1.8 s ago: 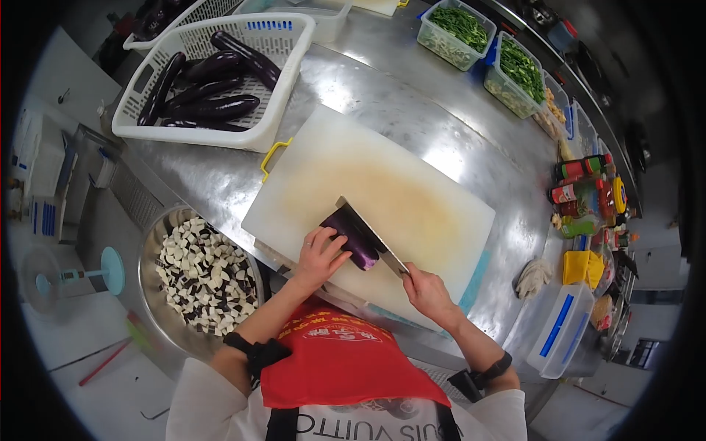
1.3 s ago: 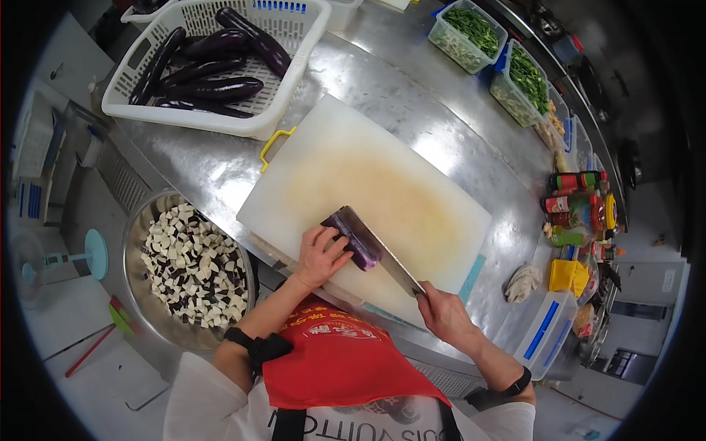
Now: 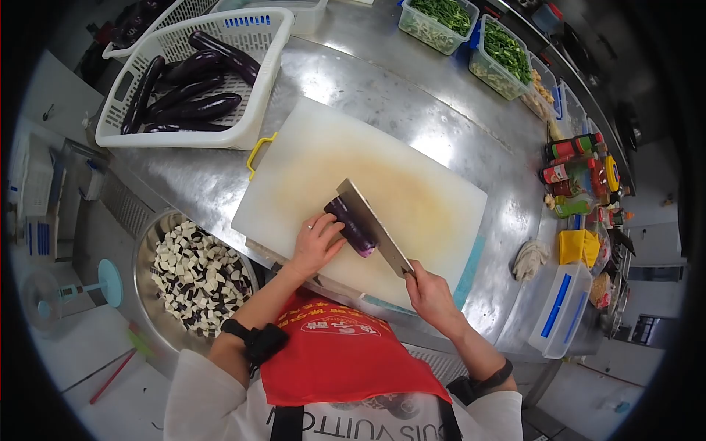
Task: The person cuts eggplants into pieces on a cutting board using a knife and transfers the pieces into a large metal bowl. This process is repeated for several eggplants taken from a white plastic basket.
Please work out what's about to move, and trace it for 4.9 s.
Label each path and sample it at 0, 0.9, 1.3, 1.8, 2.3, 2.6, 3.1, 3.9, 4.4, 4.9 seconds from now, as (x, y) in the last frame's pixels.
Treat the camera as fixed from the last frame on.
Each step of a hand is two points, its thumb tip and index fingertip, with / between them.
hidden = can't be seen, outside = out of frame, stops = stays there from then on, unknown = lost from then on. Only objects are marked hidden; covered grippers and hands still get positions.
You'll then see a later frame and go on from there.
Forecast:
steel cleaver with wooden handle: (374, 226) (387, 217) (387, 211) (361, 208) (352, 212) (342, 221) (330, 224) (341, 224) (414, 227) (457, 251)
short purple eggplant piece: (350, 226) (354, 226) (354, 231) (349, 233) (344, 237) (338, 240) (330, 245) (335, 240) (350, 233) hidden
left hand: (342, 240)/(341, 225) (345, 241)/(346, 219) (347, 249)/(343, 227) (336, 258)/(338, 244) (333, 261)/(335, 246) (326, 263)/(327, 248) (325, 264)/(324, 251) (330, 258)/(327, 242) (343, 236)/(341, 219) (420, 188)/(430, 172)
right hand: (409, 275)/(409, 267) (416, 271)/(418, 259) (411, 261)/(412, 249) (394, 255)/(395, 246) (387, 259)/(387, 248) (380, 266)/(379, 255) (369, 268)/(367, 257) (381, 273)/(381, 260) (426, 283)/(427, 276) (450, 304)/(449, 300)

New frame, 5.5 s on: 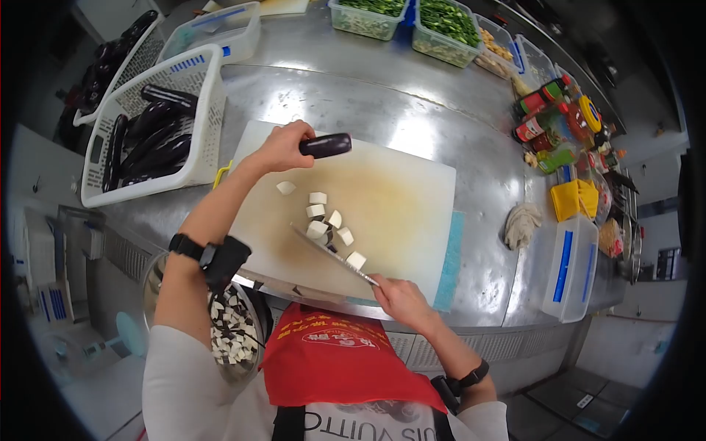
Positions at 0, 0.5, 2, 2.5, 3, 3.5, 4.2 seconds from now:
steel cleaver with wooden handle: (330, 251) (328, 215) (310, 243) (341, 241) (323, 225) (304, 225) (288, 241)
short purple eggplant piece: (324, 146) (306, 246) (286, 242) (296, 241) (297, 240) (292, 237) (283, 247)
pile of eggplant chunks: (329, 225) (337, 196) (338, 190) stops
left hand: (309, 160)/(309, 142) (289, 253)/(296, 238) (265, 232)/(265, 213) (278, 213)/(282, 195) (300, 258)/(291, 239) (303, 255)/(293, 241) (290, 276)/(283, 263)
right hand: (376, 290)/(372, 278) (371, 256)/(368, 246) (352, 273)/(344, 258) (382, 282)/(378, 267) (365, 262)/(361, 249) (349, 257)/(346, 248) (335, 273)/(332, 262)

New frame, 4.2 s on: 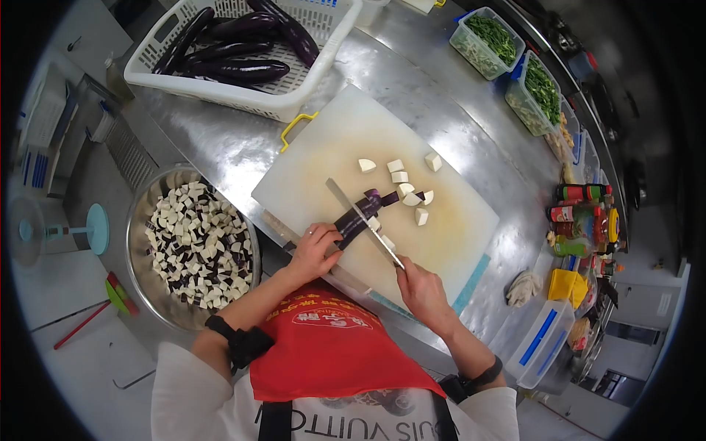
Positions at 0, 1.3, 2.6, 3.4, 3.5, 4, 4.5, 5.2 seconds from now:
steel cleaver with wooden handle: (363, 220) (370, 252) (365, 218) (258, 218) (317, 211) (461, 246) (450, 236) (416, 204)
pile of eggplant chunks: (406, 191) (388, 197) (357, 191) hidden hidden hidden hidden hidden
left hand: (338, 253)/(339, 238) (380, 212)/(394, 208) (368, 230)/(363, 199) (191, 241)/(186, 234) (231, 219)/(227, 208) (415, 193)/(432, 153) (382, 193)/(389, 178) (165, 178)/(168, 164)
right hand: (398, 269)/(397, 257) (414, 289)/(419, 277) (377, 260)/(375, 264) (300, 253)/(301, 257) (348, 256)/(347, 259) (448, 284)/(446, 286) (440, 275)/(437, 279) (419, 246)/(416, 250)

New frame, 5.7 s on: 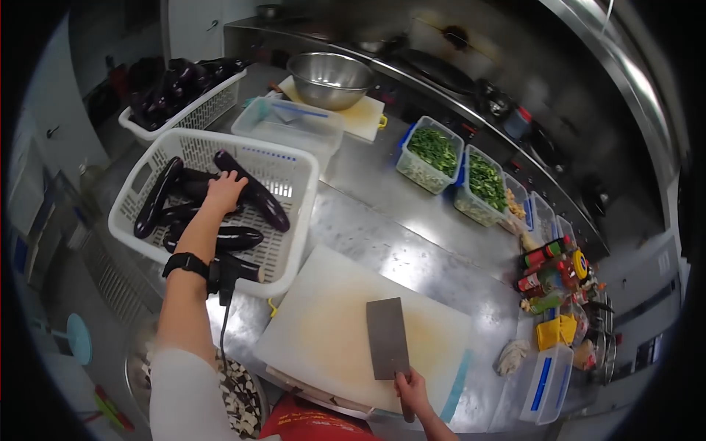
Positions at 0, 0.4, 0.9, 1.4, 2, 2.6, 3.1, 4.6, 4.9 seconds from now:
steel cleaver with wooden handle: (387, 337) (388, 337) (422, 338) (415, 356) (406, 357) (402, 351) (394, 357) (397, 366) (408, 361)
long curved purple eggplant: (158, 197) (170, 170) (328, 305) (372, 339) (379, 337) (373, 355) (372, 363) stops
long purple eggplant: (253, 190) (247, 203) stops
left hand: (231, 209)/(244, 182) (182, 176)/(175, 156) (307, 338)/(300, 307) (357, 382)/(358, 358) (364, 380)/(362, 353) (385, 371)/(370, 368) (374, 381)/(379, 367) (381, 373)/(382, 362) (377, 373)/(380, 361)
right hand: (398, 374)/(396, 376) (399, 373)/(398, 376) (424, 369)/(421, 374) (439, 389)/(439, 380) (435, 387)/(436, 383) (424, 382)/(427, 381) (421, 389)/(422, 387) (421, 396)/(423, 392) (428, 393)/(430, 390)

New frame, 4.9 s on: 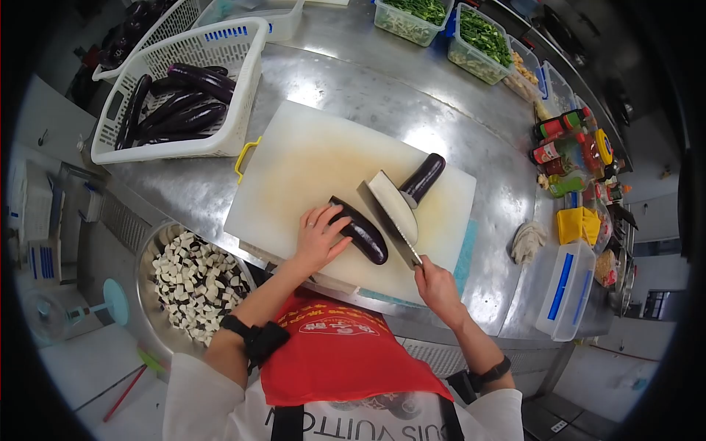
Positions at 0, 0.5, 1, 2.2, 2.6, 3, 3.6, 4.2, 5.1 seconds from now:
steel cleaver with wooden handle: (389, 223) (364, 228) (361, 225) (374, 212) (357, 209) (346, 213) (333, 234) (319, 233) (385, 205)
long curved purple eggplant: (360, 230) (344, 233) (344, 230) (343, 227) (319, 231) (305, 240) (301, 248) (298, 254) (320, 222)
left hand: (350, 237)/(350, 220) (344, 239)/(341, 227) (344, 240)/(340, 226) (339, 246)/(325, 224) (329, 253)/(326, 241) (325, 259)/(323, 244) (320, 270)/(318, 255) (317, 274)/(309, 261) (328, 230)/(318, 207)
right hand: (417, 269)/(419, 265) (409, 273)/(410, 266) (402, 269)/(405, 263) (411, 261)/(409, 247) (397, 254)/(396, 244) (386, 255)/(383, 243) (379, 273)/(376, 262) (365, 270)/(361, 259) (416, 263)/(415, 250)

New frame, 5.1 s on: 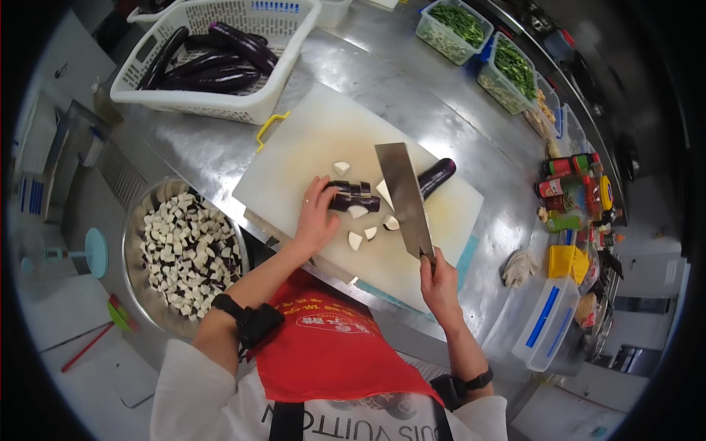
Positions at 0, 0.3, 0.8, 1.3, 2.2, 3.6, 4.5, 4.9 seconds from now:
steel cleaver with wooden handle: (404, 200) (446, 227) (456, 252) (421, 229) (359, 224) (341, 222) (384, 215) (365, 209)
long curved purple eggplant: (351, 197) (366, 193) (364, 144) stops
lengthwise eggplant half: (385, 192) (385, 192) (423, 210) (368, 179) (343, 223) (363, 239) (347, 222) (340, 219)
left hand: (342, 214)/(337, 190) (383, 231)/(396, 218) (401, 191)/(414, 171) (335, 182)/(345, 160) (334, 243)/(332, 226) (366, 238)/(355, 225) (333, 247)/(334, 226) (328, 246)/(332, 230)
right hand: (423, 261)/(424, 249) (446, 282)/(447, 280) (449, 303)/(450, 300) (428, 285)/(429, 277) (396, 273)/(396, 264) (374, 270)/(374, 253) (412, 268)/(413, 258) (395, 262)/(397, 252)

